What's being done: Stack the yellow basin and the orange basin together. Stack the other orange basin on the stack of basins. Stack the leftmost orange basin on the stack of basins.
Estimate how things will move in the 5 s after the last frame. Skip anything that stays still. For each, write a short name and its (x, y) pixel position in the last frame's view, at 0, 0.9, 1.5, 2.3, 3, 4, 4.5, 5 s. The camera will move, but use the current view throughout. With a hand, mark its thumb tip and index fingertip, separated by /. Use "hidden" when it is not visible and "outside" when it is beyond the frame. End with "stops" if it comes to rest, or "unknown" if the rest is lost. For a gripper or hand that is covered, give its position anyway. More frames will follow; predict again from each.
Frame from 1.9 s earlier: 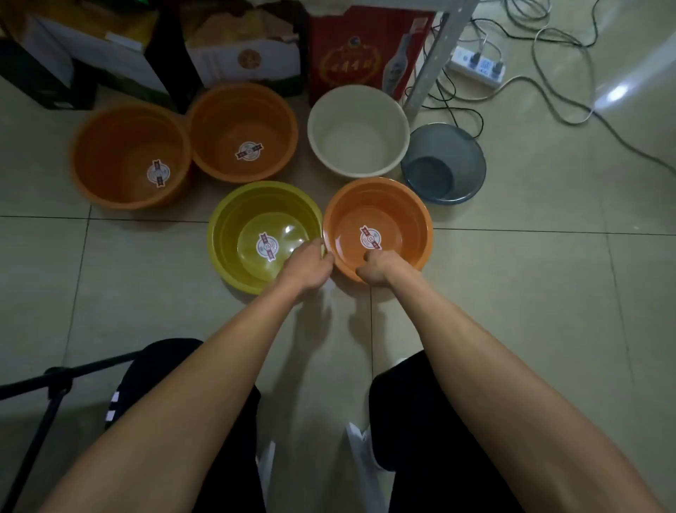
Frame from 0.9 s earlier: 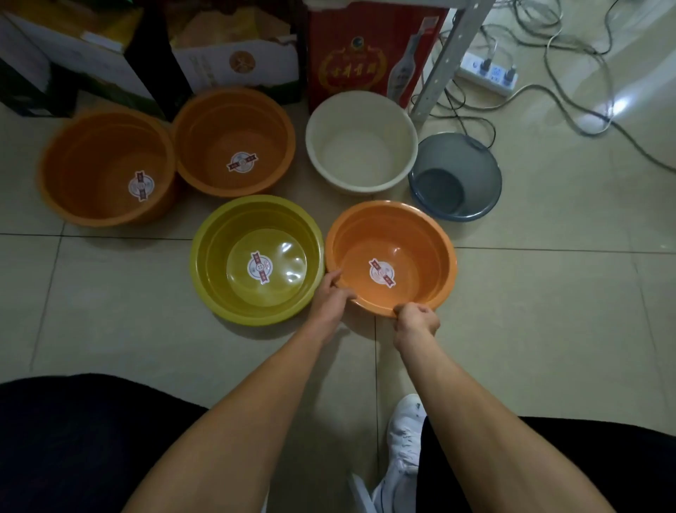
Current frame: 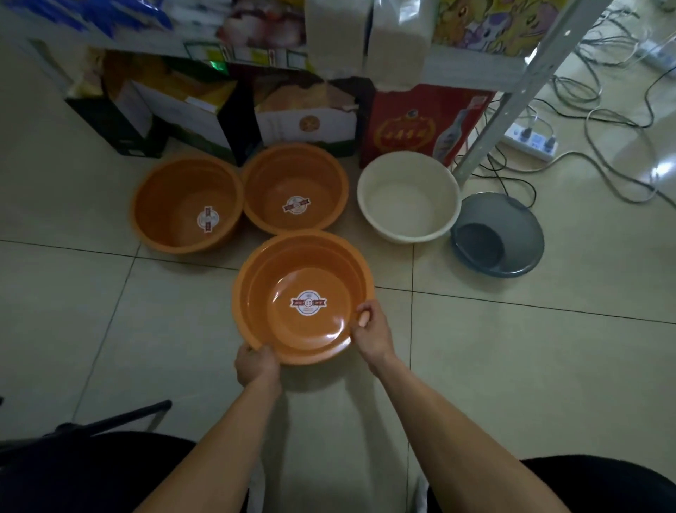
orange plastic basin: (303, 296) (317, 307) (338, 282) (348, 275) (348, 308) hidden hidden hidden
orange plastic basin: (295, 188) (295, 188) (295, 188) (295, 188) (334, 228) (342, 269) (328, 275) (328, 275)
left hand: (269, 346)/(269, 343) (312, 311)/(310, 312) (320, 306)/(301, 289) (289, 207)/(278, 213) (285, 271)/(287, 258) (314, 301)/(316, 292) (192, 250)/(201, 259) (194, 228)/(195, 226)
right hand: (350, 327)/(353, 312) (343, 316)/(353, 316) (390, 274)/(401, 290) (366, 297)/(409, 279) (412, 247)/(393, 252) (356, 317)/(402, 299) (317, 311)/(326, 297) (303, 290)/(305, 282)

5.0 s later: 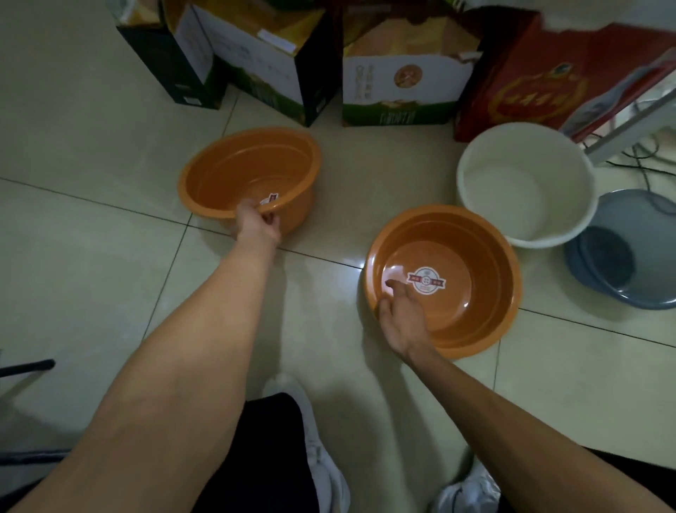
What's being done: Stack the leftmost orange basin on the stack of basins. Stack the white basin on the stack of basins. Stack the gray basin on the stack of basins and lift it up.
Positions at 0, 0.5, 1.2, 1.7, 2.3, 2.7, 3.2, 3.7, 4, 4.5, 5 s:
orange plastic basin: (251, 180) (420, 205) (447, 288) (439, 278) (564, 174) (567, 175) (551, 183) (525, 209) (503, 238) (495, 236) (487, 235)
gray translucent basin: (627, 249) (627, 249) (627, 249) (627, 249) (627, 249) (627, 249) (627, 249) outside (562, 192) (477, 238) (470, 238)
left hand: (259, 204)/(260, 202) (355, 265)/(353, 249) (402, 308)/(351, 276) (371, 286)/(361, 290) (521, 173)/(489, 152) (529, 191)/(497, 184) (514, 228)/(498, 229) (470, 247)/(469, 250) (440, 244)/(434, 260) (450, 256)/(435, 240) (446, 262)/(411, 248)
right hand: (385, 296)/(385, 285) (542, 263)/(528, 251) (517, 317)/(515, 320) (501, 312)/(509, 299) (610, 229)/(607, 219) (592, 220)/(593, 218) (626, 283)/(596, 295) outside/(666, 276) (616, 254)/(603, 254) (519, 284)/(509, 282) (528, 278)/(526, 284)

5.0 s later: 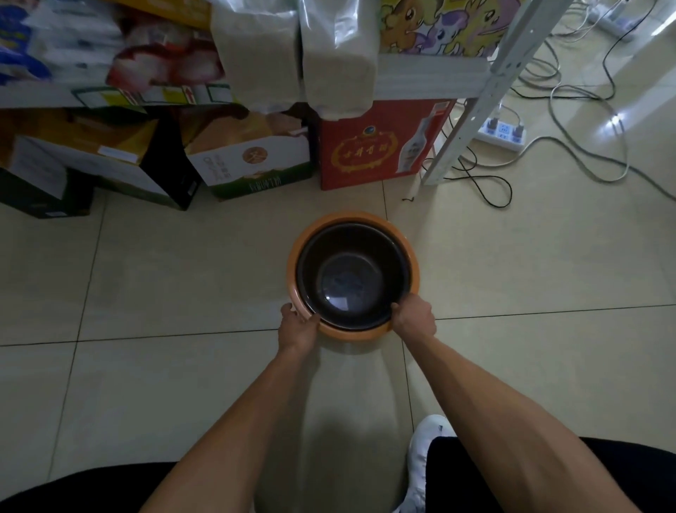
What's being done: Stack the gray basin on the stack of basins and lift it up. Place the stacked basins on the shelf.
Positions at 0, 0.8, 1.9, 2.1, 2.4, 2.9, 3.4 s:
orange plastic basin: (353, 276) (351, 230) hidden hidden hidden hidden hidden
gray translucent basin: (353, 275) (351, 232) hidden hidden hidden hidden hidden
left hand: (322, 312)/(295, 305) (270, 285)/(246, 248) unknown
right hand: (394, 304)/(398, 307) (419, 265)/(449, 273) unknown

